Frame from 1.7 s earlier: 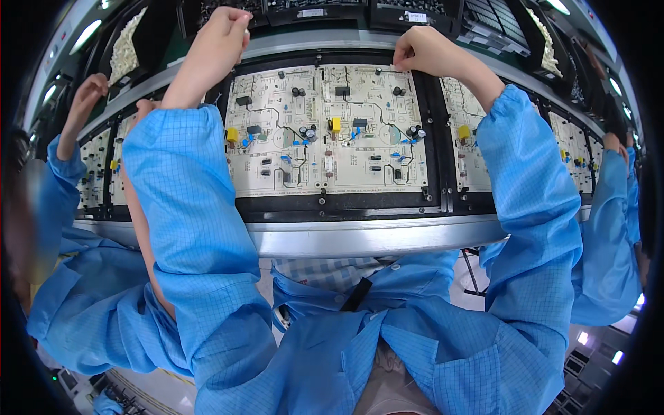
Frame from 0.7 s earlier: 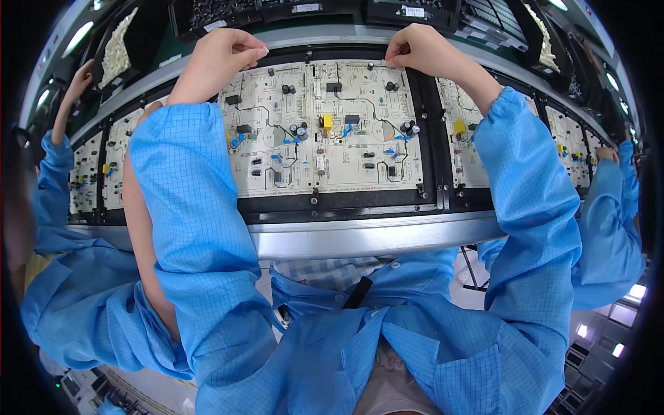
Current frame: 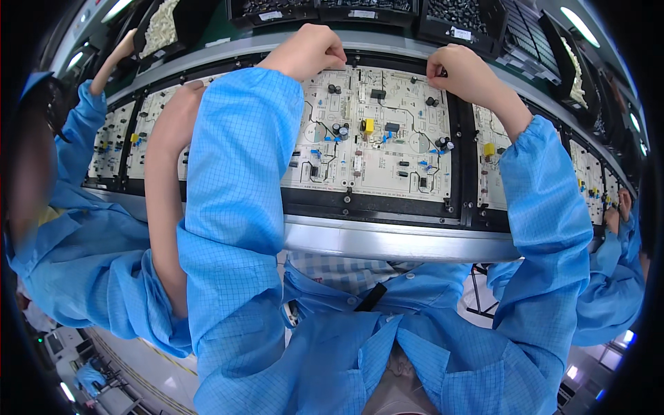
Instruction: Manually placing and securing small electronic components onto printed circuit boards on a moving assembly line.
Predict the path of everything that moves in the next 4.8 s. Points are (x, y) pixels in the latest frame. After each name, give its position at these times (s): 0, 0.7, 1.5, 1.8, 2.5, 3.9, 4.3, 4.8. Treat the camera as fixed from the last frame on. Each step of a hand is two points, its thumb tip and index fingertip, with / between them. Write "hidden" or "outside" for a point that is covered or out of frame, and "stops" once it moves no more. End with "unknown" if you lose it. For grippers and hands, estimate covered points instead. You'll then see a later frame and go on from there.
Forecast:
white plastic connector: hidden hidden hidden hidden hidden (507, 133) (486, 120) (495, 122)
left hand: (341, 63)/(340, 57) (341, 67)/(341, 61) (324, 63)/(323, 59) (285, 87)/(286, 84) (223, 100)/(222, 98) (195, 10)/(204, 15) (149, 31)/(151, 29) outside
right hand: (435, 83)/(437, 77) (434, 80)/(437, 75) outside outside (182, 9)/(181, 6) (529, 124)/(526, 117) (514, 114)/(513, 109) (517, 116)/(515, 109)

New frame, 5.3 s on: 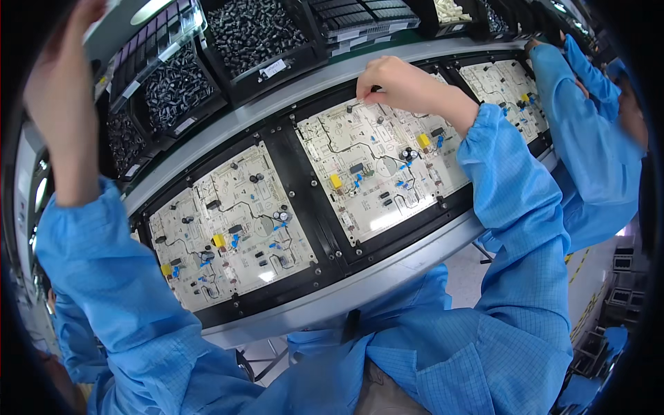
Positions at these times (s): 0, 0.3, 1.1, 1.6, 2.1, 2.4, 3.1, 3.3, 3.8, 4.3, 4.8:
white plastic connector: (360, 102) (354, 95) (341, 91) (345, 93) (352, 98) stops
white plastic connector: hidden (280, 31) (323, 95) (335, 56) (410, 61) (425, 35) (430, 64) (442, 62) (426, 73) stops
left hand: outside (277, 35)/(279, 28) (322, 91)/(320, 75) (329, 46)/(322, 37) (407, 60)/(401, 58) (431, 35)/(409, 23) (182, 90)/(174, 72) (199, 65)/(188, 55) (181, 78)/(177, 72) (178, 79)/(177, 68) (174, 83)/(175, 70)
right hand: (375, 99)/(370, 94) (370, 93)/(362, 88) (373, 95)/(365, 92) (373, 95)/(371, 91) (441, 49)/(440, 41) (435, 31)/(426, 31) (437, 64)/(431, 57) (455, 62)/(448, 56) (438, 70)/(435, 64) stops

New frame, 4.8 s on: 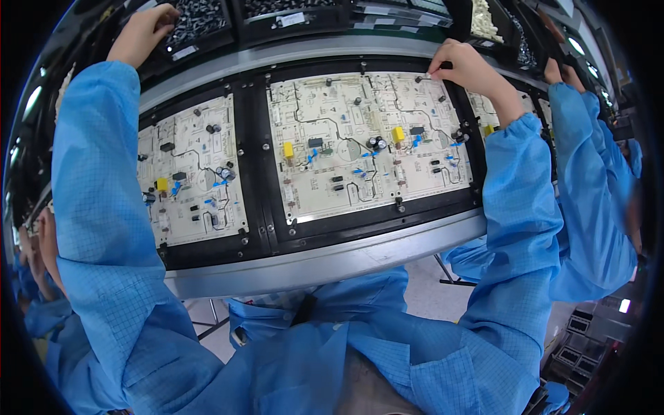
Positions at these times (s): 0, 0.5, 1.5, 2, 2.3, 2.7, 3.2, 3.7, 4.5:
white plastic connector: (428, 76) (429, 77) (445, 82) hidden hidden hidden hidden hidden hidden
small black capacitor: hidden hidden hidden hidden hidden hidden (262, 96) (293, 118) (286, 129)
small black capacitor: hidden hidden hidden hidden hidden hidden hidden (355, 129) (396, 177)
left hand: (169, 23)/(174, 10) (113, 32)/(110, 22) (132, 60)/(127, 59) (152, 52)/(148, 51) (139, 37)/(133, 43) outside (251, 99)/(251, 90) (280, 123)/(284, 117) (280, 133)/(278, 123)
right hand: (437, 76)/(434, 70) (437, 78)/(436, 72) (441, 76)/(441, 70) (422, 48)/(419, 32) outside (193, 27)/(190, 23) (191, 0)/outside (357, 138)/(352, 125) (403, 187)/(395, 172)

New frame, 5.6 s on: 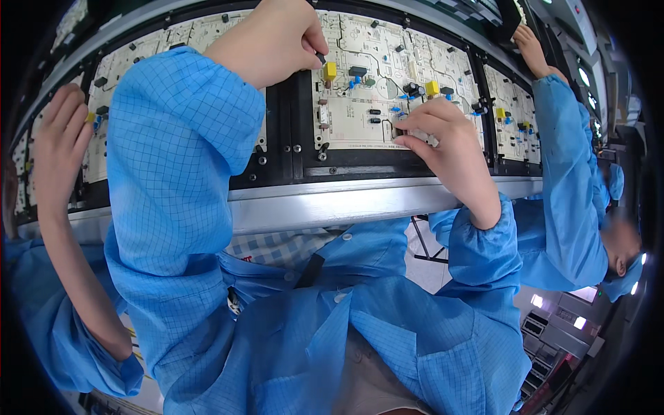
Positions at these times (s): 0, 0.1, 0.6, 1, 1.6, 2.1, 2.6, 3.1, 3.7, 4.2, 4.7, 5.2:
black cylindrical capacitor: hidden hidden hidden hidden hidden (409, 16) (403, 40) (398, 39) (408, 45) stops
black rectangular component: hidden hidden hidden hidden hidden hidden hidden hidden outside (322, 31) (326, 40) (324, 43)
left hand: (324, 54)/(327, 42) (312, 60)/(317, 48) (310, 69)/(314, 58) (309, 72)/(308, 63) (308, 74)/(306, 64) outside outside unknown
right hand: (408, 141)/(405, 124) (407, 141)/(405, 125) (400, 142)/(407, 122) outside outside (399, 24)/(402, 16) (401, 49)/(395, 44) (394, 48)/(391, 43) outside outside outside outside

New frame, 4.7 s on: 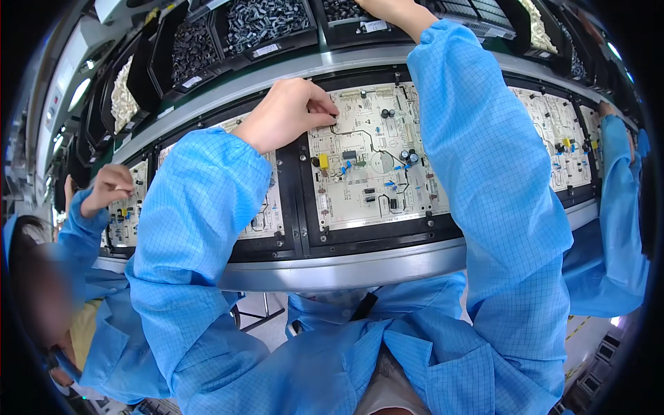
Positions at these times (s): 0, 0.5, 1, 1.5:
black cylindrical capacitor: hidden hidden (475, 64) (470, 106)
left hand: (328, 121)/(330, 111) (327, 125)/(328, 115) (236, 35)/(237, 40) (213, 52)/(209, 50)
right hand: outside outside (474, 69)/(476, 61) (475, 106)/(472, 99)

